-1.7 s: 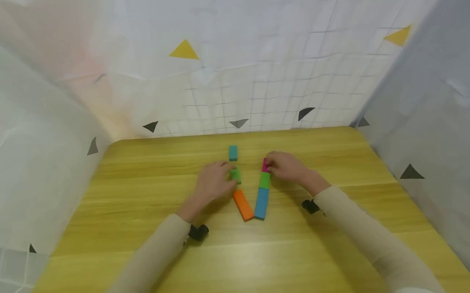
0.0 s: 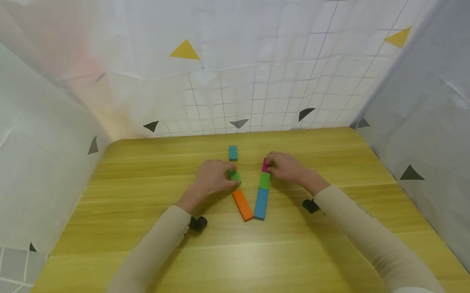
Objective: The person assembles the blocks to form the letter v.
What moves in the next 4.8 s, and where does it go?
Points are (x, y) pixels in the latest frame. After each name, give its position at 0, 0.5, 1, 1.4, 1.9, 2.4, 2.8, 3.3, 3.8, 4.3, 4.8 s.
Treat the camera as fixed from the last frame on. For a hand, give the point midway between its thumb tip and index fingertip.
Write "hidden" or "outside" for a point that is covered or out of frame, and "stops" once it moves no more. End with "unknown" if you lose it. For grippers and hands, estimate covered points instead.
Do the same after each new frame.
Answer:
left hand: (242, 178) (239, 182) (238, 183) (239, 183) (239, 183) (239, 184) (240, 185) (239, 184) (233, 171) (232, 157) (236, 153)

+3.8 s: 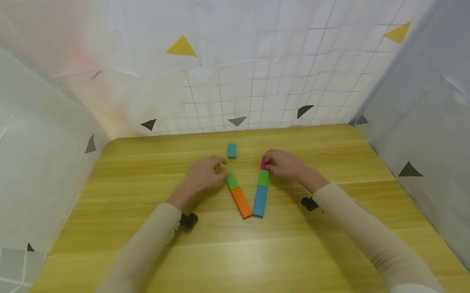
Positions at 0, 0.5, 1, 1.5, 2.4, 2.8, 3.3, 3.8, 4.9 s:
small teal block: (232, 151) (232, 151) (232, 151) (232, 150) (231, 152) (227, 152) (225, 155) (221, 160) (223, 164)
left hand: (232, 168) (231, 155) (235, 151) (237, 152) (236, 154) (234, 155) (230, 157) (227, 161) (228, 167)

